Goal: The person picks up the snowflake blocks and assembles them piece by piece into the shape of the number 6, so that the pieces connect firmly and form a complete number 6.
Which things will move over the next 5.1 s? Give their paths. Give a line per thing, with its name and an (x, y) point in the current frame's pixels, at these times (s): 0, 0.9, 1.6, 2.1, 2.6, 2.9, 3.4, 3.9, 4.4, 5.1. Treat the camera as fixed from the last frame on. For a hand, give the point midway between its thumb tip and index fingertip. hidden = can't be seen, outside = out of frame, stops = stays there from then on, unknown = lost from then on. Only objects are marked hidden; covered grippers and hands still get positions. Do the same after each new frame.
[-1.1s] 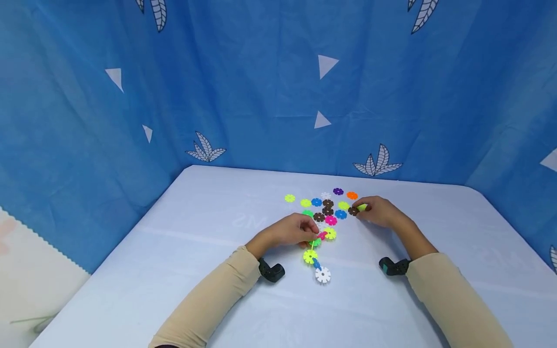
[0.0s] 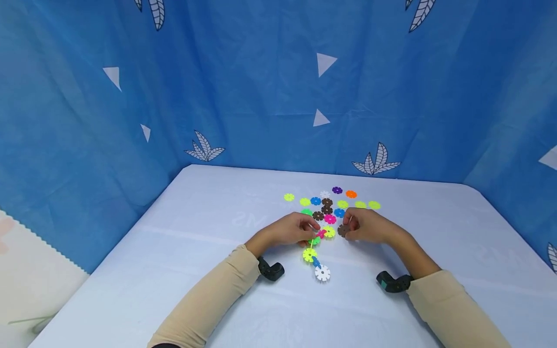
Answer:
brown snowflake block: (343, 230) (338, 232) (336, 232) (336, 232) (334, 231) (332, 232) (330, 234) stops
right hand: (346, 235) (344, 238) (341, 240) (340, 240) (338, 240) (337, 240) (333, 242) (332, 233) (324, 227) (330, 233)

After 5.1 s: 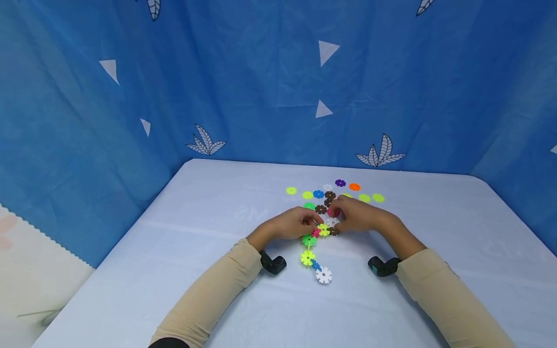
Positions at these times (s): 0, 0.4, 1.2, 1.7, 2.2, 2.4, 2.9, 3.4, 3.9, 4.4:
white snowflake block: (332, 221) (338, 223) (345, 228) (341, 225) (338, 226) stops
right hand: (333, 226) (342, 221) (347, 227) (343, 225) (341, 226) (340, 227) (338, 227) (336, 224) (339, 216) (341, 219)

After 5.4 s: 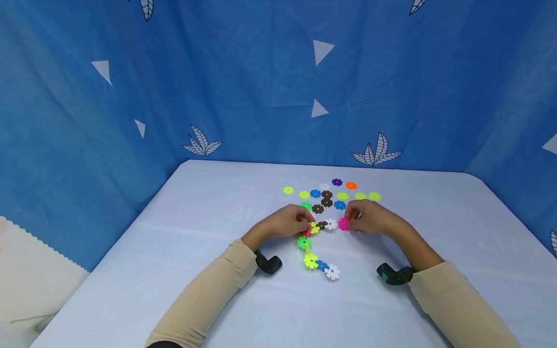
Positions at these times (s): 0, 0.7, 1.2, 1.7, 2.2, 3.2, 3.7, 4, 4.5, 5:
multicolored snowflake block chain: (305, 244) (306, 244) (305, 246) (306, 249) (306, 249) (308, 251) (308, 254) stops
pink snowflake block: (344, 223) (341, 225) (336, 223) (333, 224) (332, 223) (333, 223) (333, 227) stops
blue snowflake block: (339, 205) (339, 205) (339, 205) (339, 205) (339, 205) (339, 205) (339, 205) (339, 205) (344, 212) (344, 222)
right hand: (347, 226) (345, 228) (342, 228) (337, 227) (338, 228) (339, 227) (354, 209) (348, 213) (347, 216) (349, 222)

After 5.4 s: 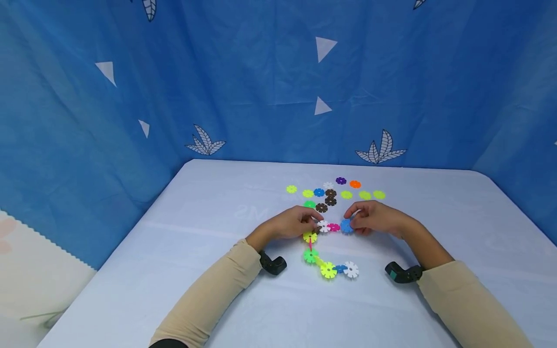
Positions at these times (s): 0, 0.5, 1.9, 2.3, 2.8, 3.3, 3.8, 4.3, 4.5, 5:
multicolored snowflake block chain: (311, 256) (310, 258) (311, 261) (311, 262) (311, 261) (311, 261) (313, 261) (317, 263) stops
pink snowflake block: (334, 227) (332, 227) (329, 228) (328, 227) (327, 227) (328, 226) (326, 224) stops
blue snowflake block: (346, 226) (341, 228) (337, 229) (337, 228) (337, 228) (337, 227) (334, 223) (332, 222) stops
neon yellow snowflake block: (379, 195) (379, 195) (379, 195) (379, 195) (379, 195) (378, 199) (358, 217) (344, 220) stops
right hand: (348, 224) (344, 228) (339, 228) (363, 204) (384, 196) (384, 200) (362, 218) (350, 225) stops

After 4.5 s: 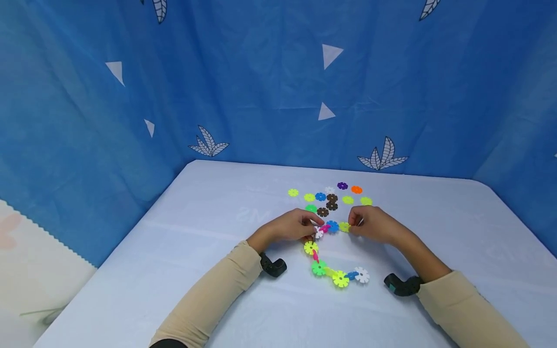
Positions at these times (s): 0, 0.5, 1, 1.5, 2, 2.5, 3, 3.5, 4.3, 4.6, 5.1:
multicolored snowflake block chain: (319, 269) (320, 269) (321, 269) (321, 270) (322, 270) (326, 275) (326, 277) (326, 277) (326, 277) (327, 277) (330, 281)
brown snowflake block: (314, 240) (314, 241) (314, 241) (314, 242) (313, 242) (313, 248) (312, 249) (313, 250) (313, 248) (313, 248) (312, 253)
white snowflake block: (319, 232) (318, 234) (318, 233) (318, 234) (317, 233) (314, 238) (313, 240) (314, 239) (313, 239) (314, 239) (311, 243)
neon yellow snowflake block: (345, 227) (344, 228) (342, 228) (341, 229) (339, 228) (337, 229) (339, 232) (339, 232) (338, 231) stops
neon yellow snowflake block: (348, 200) (348, 200) (348, 200) (348, 200) (348, 200) (348, 200) (348, 200) (349, 202) (349, 226) (349, 230) (344, 232)
right hand: (350, 232) (350, 234) (348, 234) (347, 235) (344, 235) (342, 235) (353, 202) (352, 205) (353, 228) (351, 229) (346, 232)

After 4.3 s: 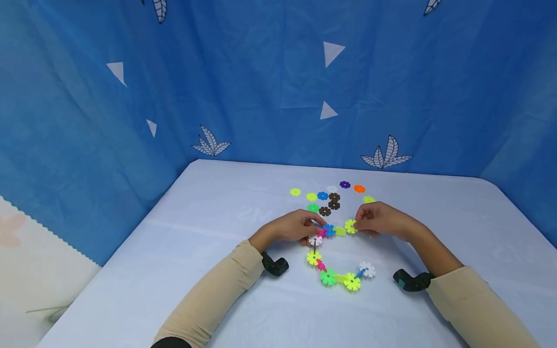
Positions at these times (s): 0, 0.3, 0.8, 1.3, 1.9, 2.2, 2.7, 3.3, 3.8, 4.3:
multicolored snowflake block chain: (328, 277) (328, 277) (331, 281) (332, 282) (334, 282) (334, 282) (334, 282) (335, 283) (340, 279) (343, 276)
neon yellow snowflake block: (339, 231) (340, 231) (336, 232) (335, 232) (336, 231) (337, 232) (336, 232) (335, 231) (332, 228) (330, 225)
neon yellow snowflake block: (351, 226) (351, 230) (345, 232) (344, 233) (343, 232) (344, 232) (345, 233) (344, 232) (341, 228) (338, 224)
neon yellow snowflake block: (369, 200) (369, 200) (369, 200) (369, 200) (369, 200) (369, 200) (368, 200) (362, 212) (356, 226) (348, 227)
right hand: (356, 228) (353, 229) (348, 232) (347, 234) (347, 232) (367, 208) (371, 203) (368, 214) (360, 232) (354, 232)

